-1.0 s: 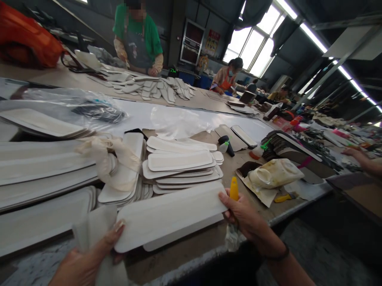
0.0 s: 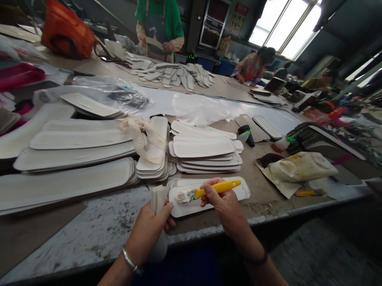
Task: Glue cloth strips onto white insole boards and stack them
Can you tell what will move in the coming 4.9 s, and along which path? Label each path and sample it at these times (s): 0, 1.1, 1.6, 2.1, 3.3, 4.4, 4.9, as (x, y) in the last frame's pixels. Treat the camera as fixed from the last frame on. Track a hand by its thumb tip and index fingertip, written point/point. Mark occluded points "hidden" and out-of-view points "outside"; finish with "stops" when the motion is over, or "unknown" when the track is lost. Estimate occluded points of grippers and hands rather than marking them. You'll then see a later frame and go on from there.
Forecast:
yellow-handled glue brush: (208, 191) (249, 204) (231, 220) (233, 210) (216, 213) (231, 204) (247, 198)
right hand: (205, 183)/(206, 187) (242, 200)/(238, 197) (231, 212)/(223, 206) (227, 206)/(222, 199) (213, 204)/(209, 208) (224, 198)/(219, 199) (240, 193)/(237, 194)

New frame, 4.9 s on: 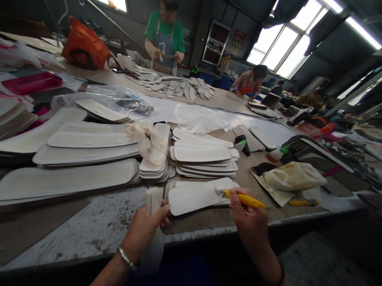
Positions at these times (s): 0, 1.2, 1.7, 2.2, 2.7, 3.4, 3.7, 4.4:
yellow-handled glue brush: (239, 198) (197, 224) (212, 203) (194, 216) (209, 225) (202, 188) (197, 188) (223, 193)
bundle of white cloth strips: (154, 211) (161, 232) (154, 211) (147, 230) (149, 240) (153, 207) (155, 204) (157, 201)
white cloth strip: hidden (181, 222) (219, 224) (188, 235) (196, 237) (211, 198) (210, 197) (205, 196)
left hand: (173, 204)/(168, 205) (180, 216)/(178, 216) (172, 198)/(167, 205) (169, 215)/(163, 236) (169, 228)/(169, 227) (176, 199)/(170, 204) (175, 197)/(169, 206) (178, 197)/(168, 208)
right hand: (233, 193)/(230, 194) (186, 223)/(188, 237) (200, 206)/(209, 216) (180, 219)/(188, 239) (195, 223)/(205, 240) (194, 193)/(204, 197) (192, 193)/(200, 196) (217, 197)/(224, 202)

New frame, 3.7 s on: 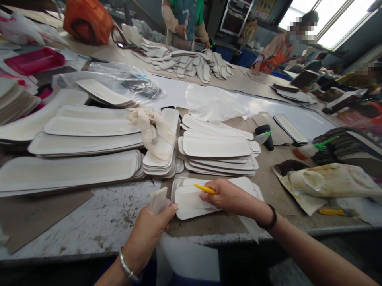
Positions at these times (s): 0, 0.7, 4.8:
yellow-handled glue brush: (208, 190) (240, 198) (283, 236)
white insole board: (212, 197) (212, 202) (206, 212)
white cloth strip: (224, 203) (217, 201) (208, 216)
right hand: (201, 195)/(212, 201) (231, 203)/(241, 209) (265, 211)/(258, 216)

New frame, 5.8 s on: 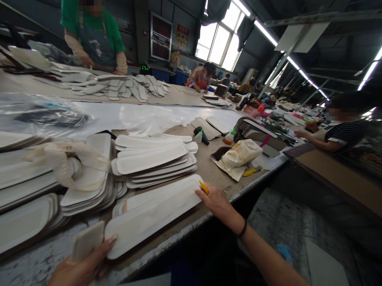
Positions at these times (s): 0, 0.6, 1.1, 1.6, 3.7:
yellow-handled glue brush: (205, 190) (193, 189) (198, 187) (194, 189) (209, 215)
bundle of white cloth strips: (88, 245) (88, 247) (88, 249) (91, 248) (60, 271)
white insole board: (156, 214) (163, 209) (159, 211) (158, 214) (160, 221)
white cloth strip: (156, 216) (163, 211) (159, 212) (158, 215) (160, 222)
left hand: (116, 232)/(98, 266) (115, 230)/(105, 252) (115, 230)/(102, 261) (115, 233)/(96, 272) (97, 244)/(91, 256)
right hand: (197, 190)/(198, 192) (193, 187)/(190, 188) (191, 190)/(191, 186) (190, 190)/(189, 186) (193, 203)/(197, 207)

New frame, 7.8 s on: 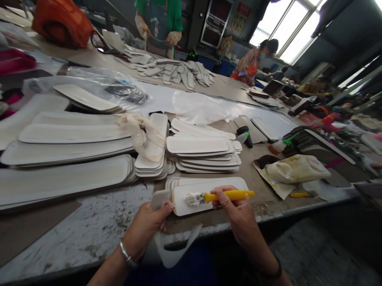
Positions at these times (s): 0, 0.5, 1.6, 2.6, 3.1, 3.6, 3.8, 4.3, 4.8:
yellow-handled glue brush: (220, 197) (222, 196) (277, 197) (183, 241) (212, 193) (205, 189) (201, 189) (197, 188) (194, 190)
bundle of white cloth strips: (159, 205) (160, 204) (158, 207) (146, 237) (154, 210) (160, 204) (160, 204) (161, 205) (164, 204)
white cloth strip: hidden hidden hidden (172, 249) (214, 211) (214, 202) (212, 203) stops
left hand: (177, 203)/(170, 213) (177, 202)/(171, 213) (172, 202)/(169, 210) (171, 221)/(172, 220) (177, 202)/(171, 206) (179, 202)/(173, 208) (179, 202)/(174, 207) (180, 201)/(174, 209) (184, 199)/(175, 212)
right hand: (218, 191)/(213, 193) (217, 190)/(215, 193) (271, 193)/(266, 192) (184, 247)/(180, 253) (201, 197)/(213, 206) (200, 194)/(205, 202) (198, 194)/(202, 201) (195, 193)/(198, 199) (194, 195)/(197, 196)

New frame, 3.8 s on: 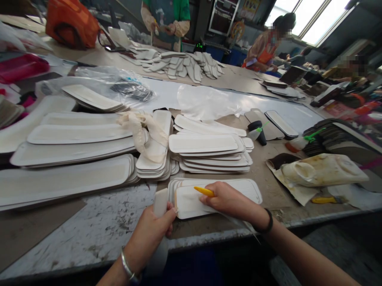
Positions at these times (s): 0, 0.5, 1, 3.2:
yellow-handled glue brush: (206, 192) (201, 191) (198, 193) (267, 199)
white cloth strip: (218, 208) (215, 204) (216, 206) (213, 201)
right hand: (202, 198)/(206, 206) (199, 196)/(202, 202) (198, 198)/(201, 199) (262, 195)/(259, 197)

